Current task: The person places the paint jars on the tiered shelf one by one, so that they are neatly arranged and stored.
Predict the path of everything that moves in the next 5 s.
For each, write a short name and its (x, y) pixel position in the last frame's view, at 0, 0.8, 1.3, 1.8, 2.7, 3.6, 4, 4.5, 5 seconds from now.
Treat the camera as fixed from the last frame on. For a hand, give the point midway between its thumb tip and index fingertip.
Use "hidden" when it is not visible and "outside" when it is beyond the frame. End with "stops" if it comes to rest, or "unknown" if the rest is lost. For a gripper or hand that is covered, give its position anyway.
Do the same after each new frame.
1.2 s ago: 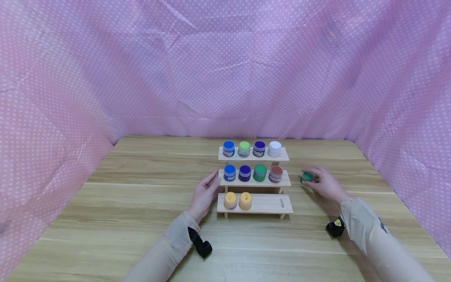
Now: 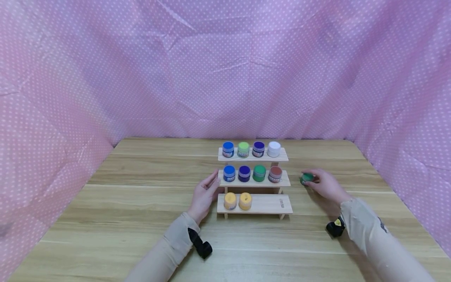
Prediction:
green paint jar: (307, 179) (307, 178) (308, 175) (292, 187) (279, 194) (269, 198) (266, 200) (262, 200) (260, 201)
right hand: (305, 178) (307, 178) (309, 174) (291, 188) (278, 196) (266, 200) (262, 201) (258, 201) (256, 202)

